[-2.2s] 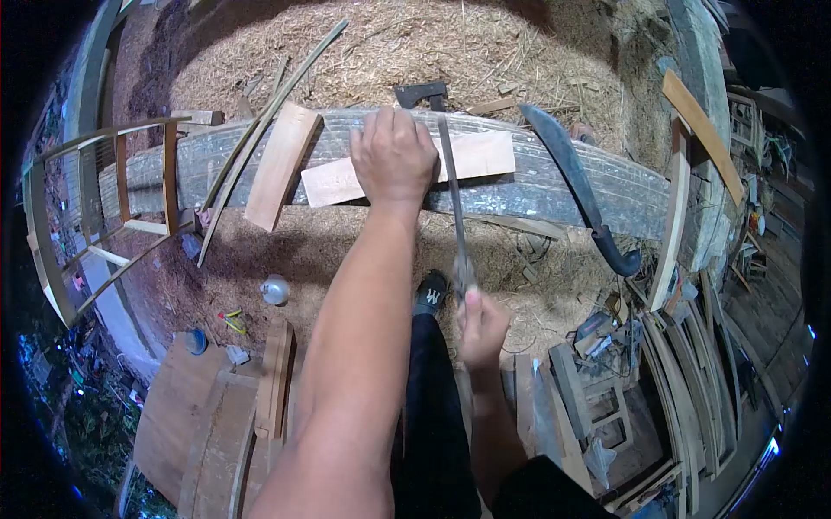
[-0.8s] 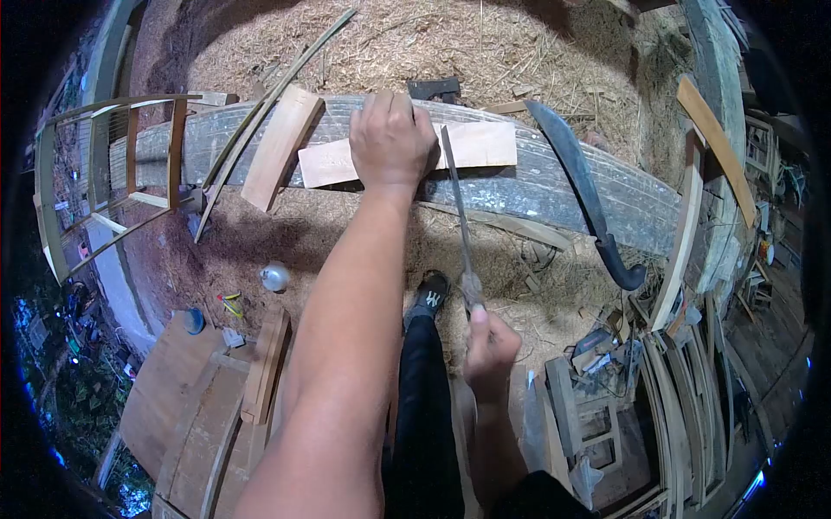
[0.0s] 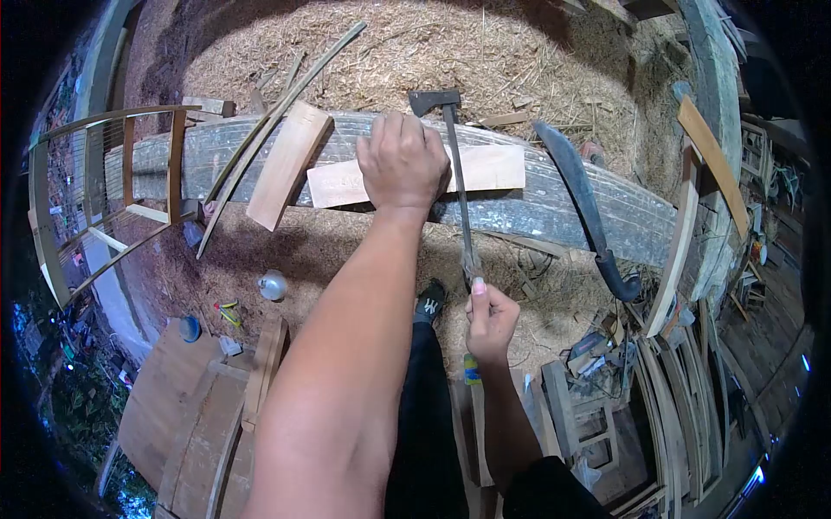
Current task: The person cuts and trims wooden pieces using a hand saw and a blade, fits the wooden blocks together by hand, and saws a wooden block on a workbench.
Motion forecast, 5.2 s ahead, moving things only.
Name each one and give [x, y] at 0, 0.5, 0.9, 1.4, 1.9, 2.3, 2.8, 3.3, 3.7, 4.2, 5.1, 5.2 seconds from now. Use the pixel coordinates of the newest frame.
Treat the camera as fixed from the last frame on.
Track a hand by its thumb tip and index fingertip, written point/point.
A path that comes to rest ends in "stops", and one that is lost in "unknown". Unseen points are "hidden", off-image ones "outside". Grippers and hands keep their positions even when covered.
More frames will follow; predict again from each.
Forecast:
pale wooden block with saw cut: [417, 173] [416, 172] [415, 171] [415, 165] [417, 165] [416, 159] [417, 158] [417, 157] [419, 154] stops
hand saw: [466, 227] [464, 247] [466, 233] [471, 245] [466, 225] [466, 209] [470, 234] [466, 199] [469, 195] [472, 201] [465, 228] [471, 216]
left hand: [422, 128]/[415, 136] [423, 124]/[418, 133] [423, 128]/[418, 136] [420, 121]/[416, 132] [424, 124]/[420, 133] [417, 116]/[414, 125] [420, 113]/[417, 121] [416, 113]/[413, 122] [411, 112]/[408, 119] [426, 106]/[419, 116] [423, 103]/[418, 126] [420, 101]/[417, 122]
right hand: [475, 284]/[469, 310] [469, 300]/[462, 326] [475, 294]/[467, 324] [477, 301]/[471, 329] [475, 287]/[467, 318] [476, 266]/[468, 299] [481, 289]/[471, 323] [483, 251]/[473, 296] [488, 252]/[476, 292] [478, 287]/[483, 286] [494, 311]/[471, 334] [493, 292]/[472, 319]

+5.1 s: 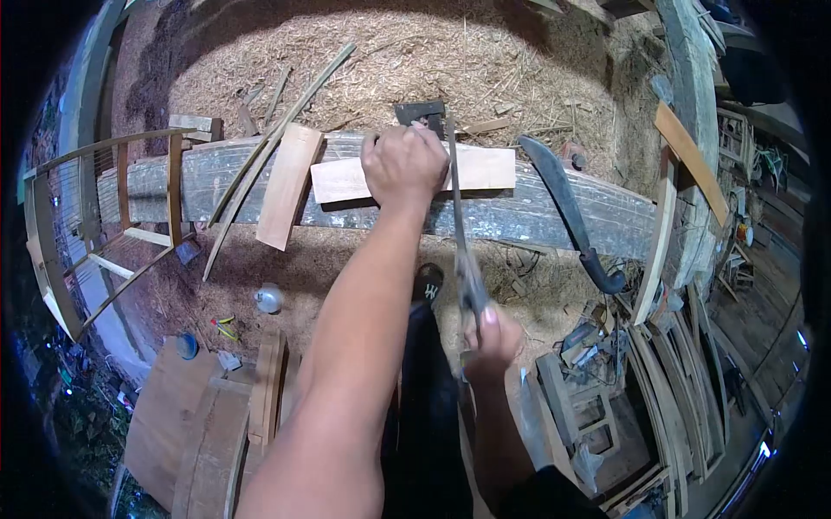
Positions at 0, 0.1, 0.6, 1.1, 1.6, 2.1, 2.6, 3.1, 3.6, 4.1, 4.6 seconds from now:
left hand: [417, 125]/[412, 146] [414, 124]/[411, 142] [432, 118]/[422, 132] [444, 148]/[431, 139] [437, 191]/[434, 151] [436, 195]/[434, 153] [435, 194]/[440, 153] [432, 192]/[436, 154] [433, 189]/[439, 149] [432, 187]/[435, 148] [438, 173]/[431, 142]
right hand: [491, 313]/[472, 334] [490, 296]/[472, 321] [480, 298]/[460, 314] [488, 289]/[464, 311] [470, 309]/[458, 326] [464, 298]/[454, 318] [464, 314]/[451, 332] [459, 304]/[449, 320] [461, 306]/[450, 324] [463, 312]/[449, 328] [462, 285]/[450, 306]

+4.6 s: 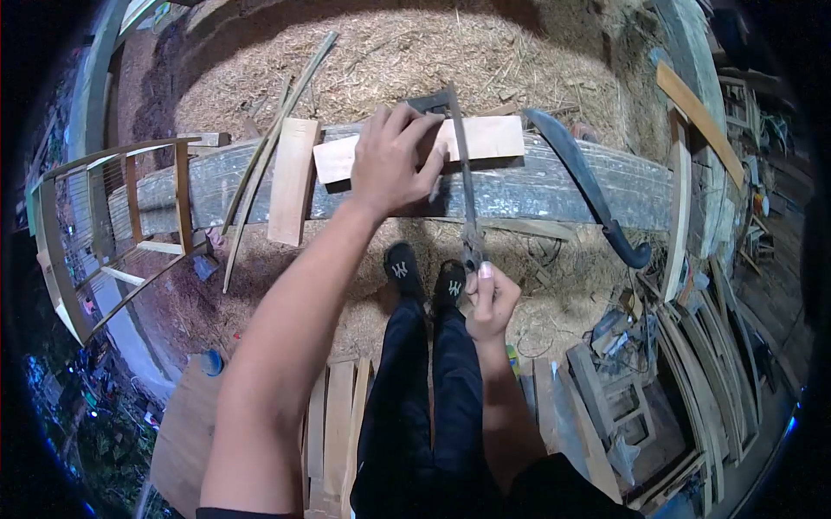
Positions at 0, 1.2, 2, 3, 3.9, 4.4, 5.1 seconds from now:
pale wooden block with saw cut: [419, 144] [423, 140] [422, 126] stops
hand saw: [469, 205] [474, 234] [472, 187] [473, 200] [476, 201] [477, 214] [480, 216]
left hand: [445, 150]/[434, 119] [430, 99]/[420, 115] [429, 84]/[410, 111] [433, 85]/[414, 111] [427, 92]/[411, 116] [428, 88]/[413, 110] [429, 83]/[413, 107]
right hand: [483, 265]/[471, 289] [489, 296]/[481, 315] [485, 252]/[474, 277] [495, 269]/[485, 299] [493, 271]/[482, 294] [503, 282]/[481, 303] [504, 280]/[484, 304]

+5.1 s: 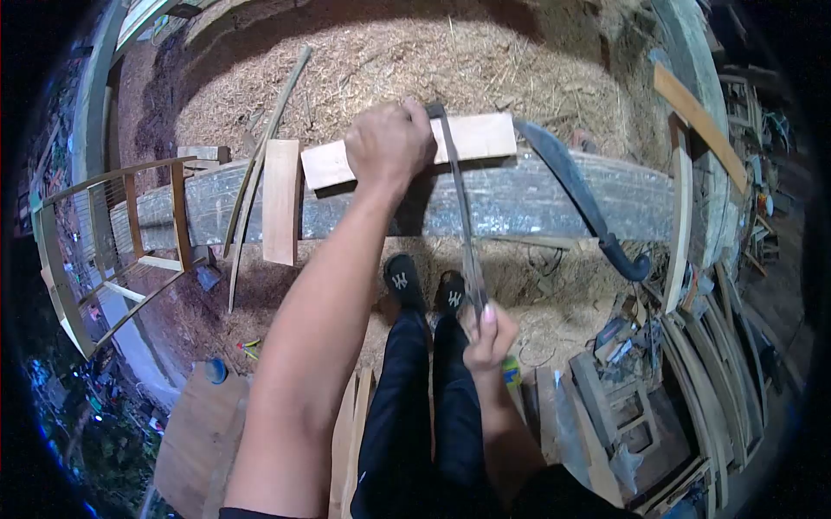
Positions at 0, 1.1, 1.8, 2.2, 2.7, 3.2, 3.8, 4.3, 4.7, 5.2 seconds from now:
pale wooden block with saw cut: [409, 147] [409, 151] [408, 150] [409, 150] [410, 148] [410, 144] [404, 175] hidden hidden hidden
hand saw: [467, 236] [462, 197] [470, 176] [463, 193] [462, 229] [461, 215] [496, 265] hidden hidden hidden
left hand: [412, 100]/[399, 125] [412, 103]/[401, 123] [412, 105]/[403, 128] [412, 106]/[400, 127] [412, 104]/[399, 125] [414, 100]/[401, 122] [413, 182]/[400, 147] unknown
right hand: [490, 302]/[472, 324] [480, 257]/[476, 283] [514, 204]/[494, 252] [491, 253]/[478, 252] [467, 281]/[476, 249] [468, 274]/[471, 243] [532, 356]/[533, 318] unknown

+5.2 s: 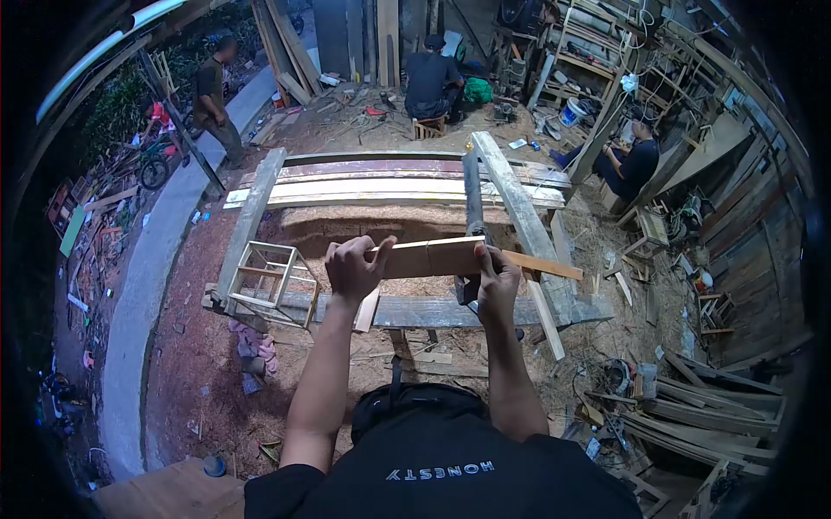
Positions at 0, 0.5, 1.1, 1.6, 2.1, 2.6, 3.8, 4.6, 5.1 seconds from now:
pale wooden block with saw cut: [413, 259] [408, 266] [396, 281] [391, 269] [397, 266] [399, 266] [412, 267] stops
hand saw: [474, 221] [471, 234] [463, 254] [469, 242] [480, 266] [482, 268] [501, 244] [513, 241] [514, 253]
left hand: [395, 242]/[370, 259] [383, 238]/[365, 259] [378, 257]/[358, 275] [336, 240]/[333, 250] [340, 258]/[328, 237] [316, 253]/[328, 240] [329, 249]/[349, 251] [333, 245]/[342, 251] [330, 258]/[327, 230]
right hand: [480, 245]/[470, 247] [485, 252]/[471, 258] [463, 257]/[459, 284] [466, 265]/[456, 273] [469, 270]/[474, 251] [474, 271]/[477, 254] [492, 262]/[495, 248] [491, 261]/[493, 252] [493, 268]/[504, 248]

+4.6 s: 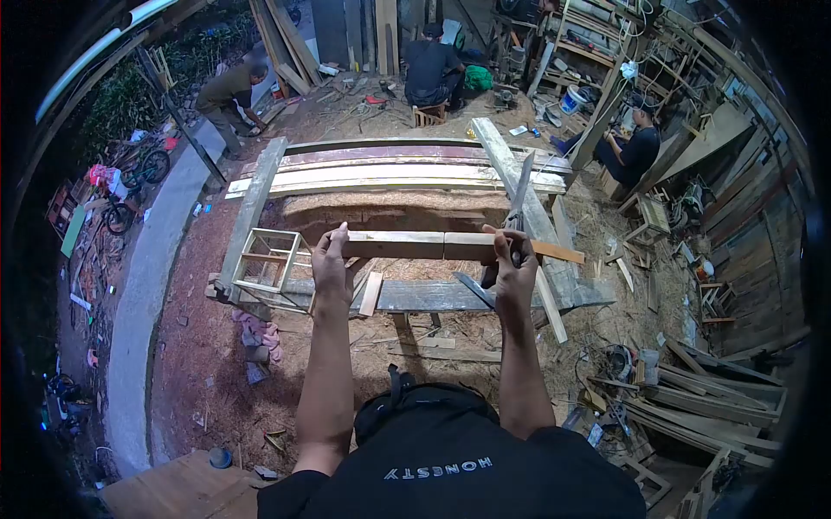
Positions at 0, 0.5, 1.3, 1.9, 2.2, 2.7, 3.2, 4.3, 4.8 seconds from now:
pale wooden block with saw cut: [418, 245] [414, 244] [417, 251] [411, 255] [415, 255] [434, 275] [421, 300] stops
hand saw: [515, 218] [516, 230] [492, 241] [488, 236] [503, 231] [504, 262] [479, 286] [440, 313] [440, 315]
left hand: [339, 225]/[347, 231] [337, 236]/[333, 210] [330, 237]/[352, 235] [321, 242]/[346, 238] [327, 240]/[345, 236] [409, 283]/[393, 255] [407, 312]/[403, 293] [425, 302]/[419, 284] [431, 300]/[429, 287]
right hand: [494, 237]/[496, 228] [496, 245]/[507, 225] [496, 244]/[501, 230] [492, 252]/[498, 232] [496, 250]/[504, 230] [487, 275]/[491, 266] [470, 309]/[484, 291] [440, 336]/[448, 323] [442, 338]/[447, 327]

